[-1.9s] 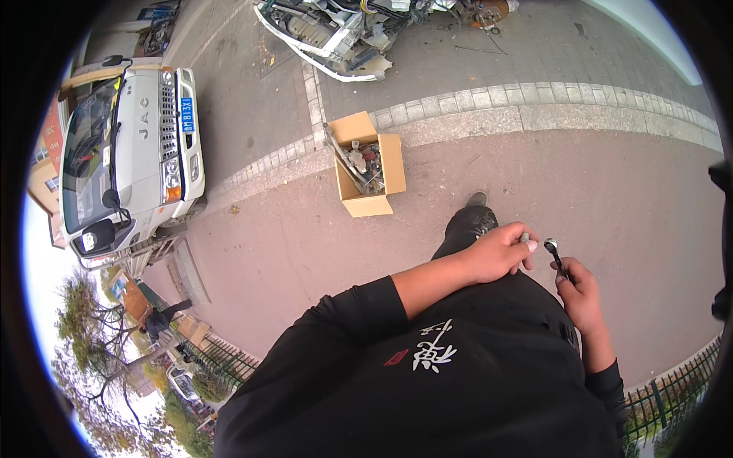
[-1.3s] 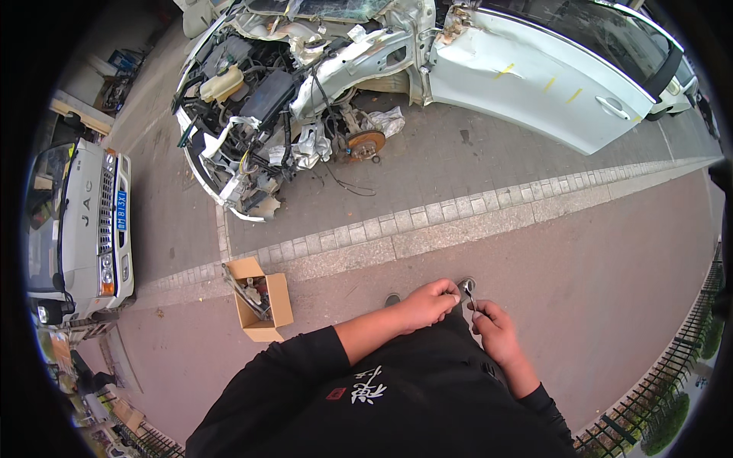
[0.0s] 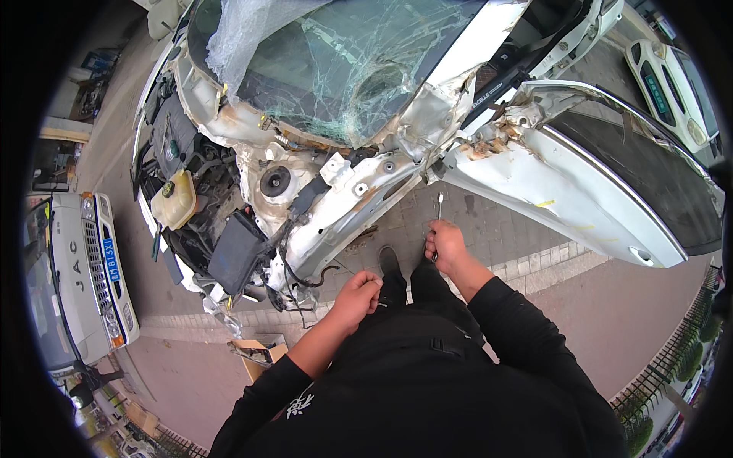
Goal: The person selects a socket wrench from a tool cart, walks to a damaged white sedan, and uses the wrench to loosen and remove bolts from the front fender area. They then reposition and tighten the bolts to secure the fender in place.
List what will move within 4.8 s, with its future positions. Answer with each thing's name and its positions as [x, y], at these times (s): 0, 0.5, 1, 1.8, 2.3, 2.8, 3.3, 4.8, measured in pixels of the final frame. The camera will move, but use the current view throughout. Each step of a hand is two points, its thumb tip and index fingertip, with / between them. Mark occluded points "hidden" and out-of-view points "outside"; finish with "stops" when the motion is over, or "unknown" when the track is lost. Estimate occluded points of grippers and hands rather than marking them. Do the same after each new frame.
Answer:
silver combination wrench: [439, 220] [426, 187] [417, 188] [417, 188] [431, 186] [446, 235] [553, 305] [684, 254]
chrome socket: hidden hidden hidden hidden hidden [387, 274] [544, 293] [683, 252]
left hand: [380, 282]/[380, 284] [369, 263]/[371, 267] [362, 271]/[365, 273] [357, 271]/[359, 274] [356, 270]/[361, 272] [399, 250]/[405, 260] [549, 255]/[558, 281] [688, 253]/[684, 242]
right hand: [430, 223]/[433, 227] [418, 179]/[419, 179] [408, 189]/[419, 184] [408, 188]/[414, 182] [417, 196]/[421, 194] [442, 259]/[443, 254] [543, 326]/[544, 320] [684, 259]/[683, 254]

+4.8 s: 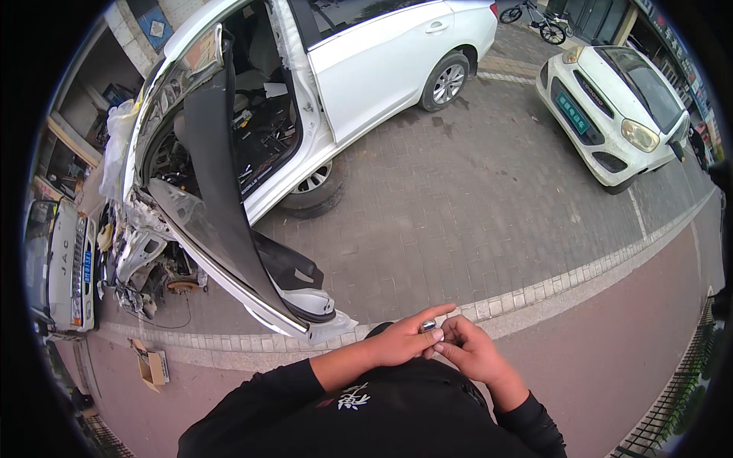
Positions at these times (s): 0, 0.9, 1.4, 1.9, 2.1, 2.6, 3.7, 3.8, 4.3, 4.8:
silver combination wrench: [441, 332] [360, 165] [294, 184] [289, 204] [294, 197] [268, 176] [252, 164] [251, 164] [252, 163] [245, 166]
chrome socket: [427, 327] [349, 170] hidden hidden hidden [273, 171] [258, 158] [256, 159] [255, 160] [247, 164]
large black-handled ratchet: hidden hidden hidden [284, 136] [282, 139] [279, 140] [263, 146] [264, 147] [266, 150] [254, 151]
left hand: [440, 329]/[450, 307] [356, 159]/[358, 160] [294, 181]/[293, 178] [293, 199]/[298, 200] [295, 194]/[301, 194] [275, 169]/[275, 170] [261, 156]/[255, 159] [259, 157]/[255, 160] [257, 158]/[254, 161] [247, 163]/[247, 165]
right hand: [438, 343]/[438, 333] [365, 161]/[359, 163] [288, 134]/[288, 136] [277, 146]/[278, 147] [278, 146]/[280, 146] [278, 142]/[280, 141] [268, 144]/[257, 149] [269, 144]/[259, 150] [268, 150]/[260, 158] [270, 146]/[269, 149]

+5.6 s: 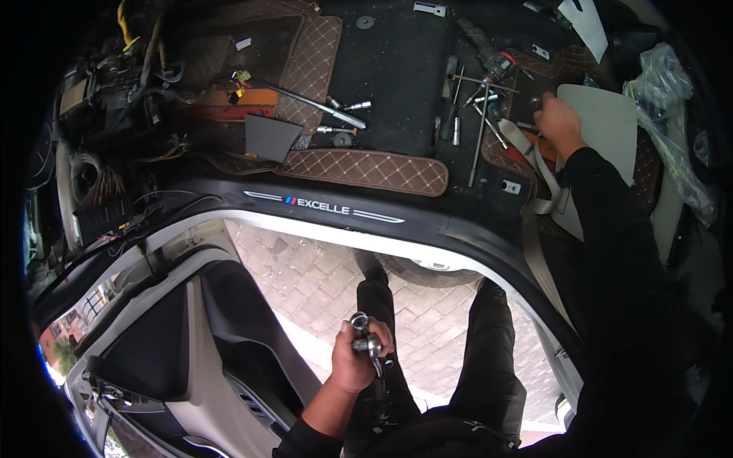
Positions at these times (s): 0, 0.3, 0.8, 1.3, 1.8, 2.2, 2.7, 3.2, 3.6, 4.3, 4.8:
silver combination wrench: [365, 335] [353, 357] [361, 450] outside outside outside outside outside outside [168, 430] [161, 380]
chrome socket: [360, 346] [338, 353] outside outside outside outside outside outside outside [170, 432] [162, 380]
large black-handled ratchet: [379, 372] [357, 367] outside outside outside outside outside outside outside [178, 444] [163, 388]
small green-handled ratchet: [539, 105] [441, 143] [395, 456] outside outside hidden hidden hidden hidden hidden hidden
damaged white car door: [195, 366] [195, 366] [195, 366] [195, 366] [195, 366] [195, 366] [195, 366] [195, 366] [195, 366] [277, 425] [242, 423]
left hand: [342, 323]/[382, 344] [358, 346]/[361, 335] outside/[389, 448] outside outside outside outside outside outside [180, 437]/[172, 430] [170, 388]/[166, 378]
right hand: [539, 111]/[544, 105] [434, 157]/[441, 148] [390, 453]/[377, 436] outside outside outside outside outside outside/[252, 456] [309, 437]/[317, 433] [231, 387]/[239, 379]

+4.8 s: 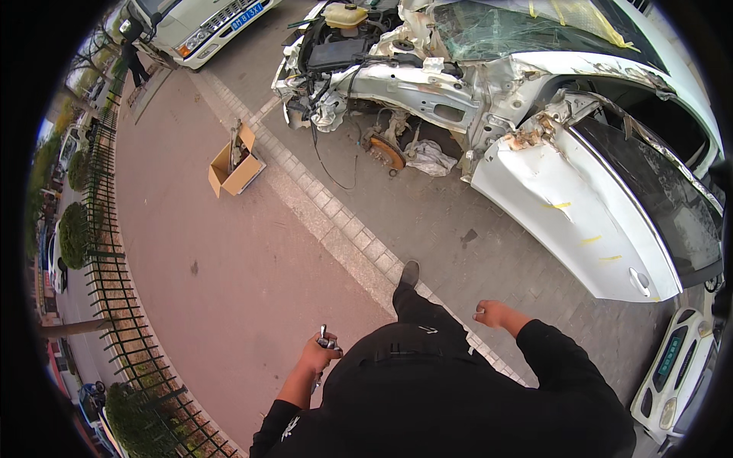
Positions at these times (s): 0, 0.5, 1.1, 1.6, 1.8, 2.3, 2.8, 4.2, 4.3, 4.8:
silver combination wrench: [322, 343] hidden hidden hidden hidden [414, 186] [406, 208] hidden hidden hidden
chrome socket: [324, 342] hidden hidden hidden hidden [420, 179] hidden hidden hidden hidden
large black-handled ratchet: [333, 349] [344, 263] [323, 191] [365, 193] [379, 195] [411, 197] [400, 221] hidden hidden hidden
small green-handled ratchet: hidden hidden hidden hidden hidden [425, 205] [454, 202] [471, 177] stops
damaged white car door: [590, 206] [596, 170] [598, 202] stops
left hand: [340, 354]/[334, 340] [339, 274]/[340, 270] [315, 191]/[320, 191] [323, 175]/[330, 181] [374, 175]/[381, 181] [425, 193]/[424, 189] [413, 209]/[408, 210] [463, 174]/[460, 177] stops
right hand: [475, 316]/[480, 309] [543, 175]/[562, 178] [481, 194]/[492, 194] [395, 263]/[392, 265] [388, 260]/[388, 256] [419, 204]/[418, 207] [453, 197]/[449, 201] [476, 177]/[469, 175] stops

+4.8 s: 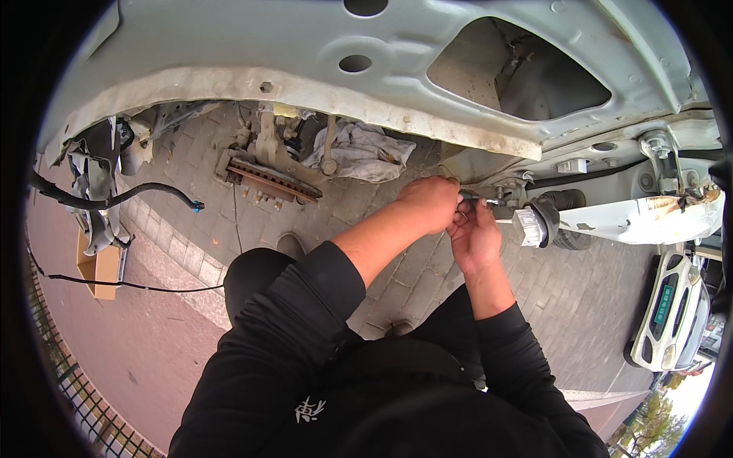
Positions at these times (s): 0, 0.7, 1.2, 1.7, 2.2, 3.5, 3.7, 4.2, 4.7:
left hand: [457, 201]/[447, 197] [459, 206]/[454, 206] [465, 204]/[458, 204] [454, 209]/[452, 202] [443, 216]/[437, 211] [369, 216]/[358, 190] [375, 215]/[364, 192] [381, 210]/[369, 189] [387, 211]/[381, 191]
right hand: [485, 200]/[468, 197] [476, 190]/[459, 185] [471, 192]/[458, 190] [472, 192]/[457, 189] [461, 198]/[462, 198] [463, 190]/[454, 190] [467, 192]/[455, 193] [476, 181]/[457, 181] [473, 184]/[455, 193]

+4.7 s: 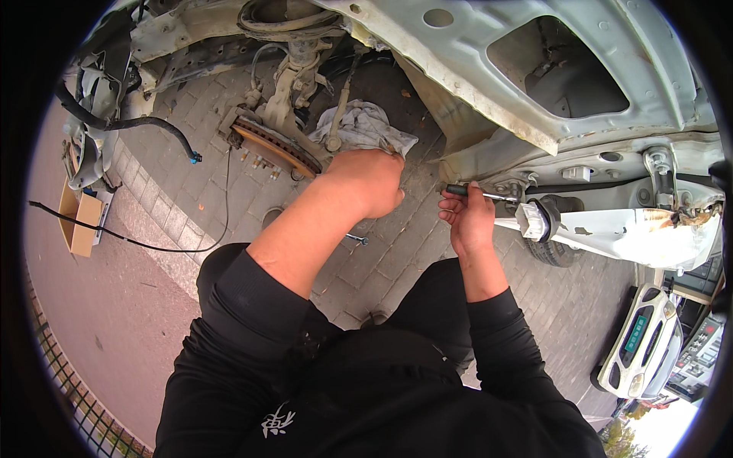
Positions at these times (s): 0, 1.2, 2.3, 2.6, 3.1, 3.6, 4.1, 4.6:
small green-handled ratchet: [480, 194] [478, 194] [486, 192] [471, 189] [485, 177] [453, 190] [467, 185] [476, 196]
left hand: [391, 192]/[385, 173] [470, 179]/[458, 188] [487, 168]/[467, 185] [467, 166]/[460, 181] [482, 162]/[460, 174] [440, 181]/[432, 187] [414, 148]/[407, 153] [410, 191]/[393, 176]
right hand: [474, 182]/[456, 188] [465, 183]/[456, 193] [476, 175]/[462, 181] [462, 177]/[450, 187] [484, 169]/[470, 165] [455, 181]/[451, 189] [472, 174]/[453, 171] [467, 184]/[466, 181]

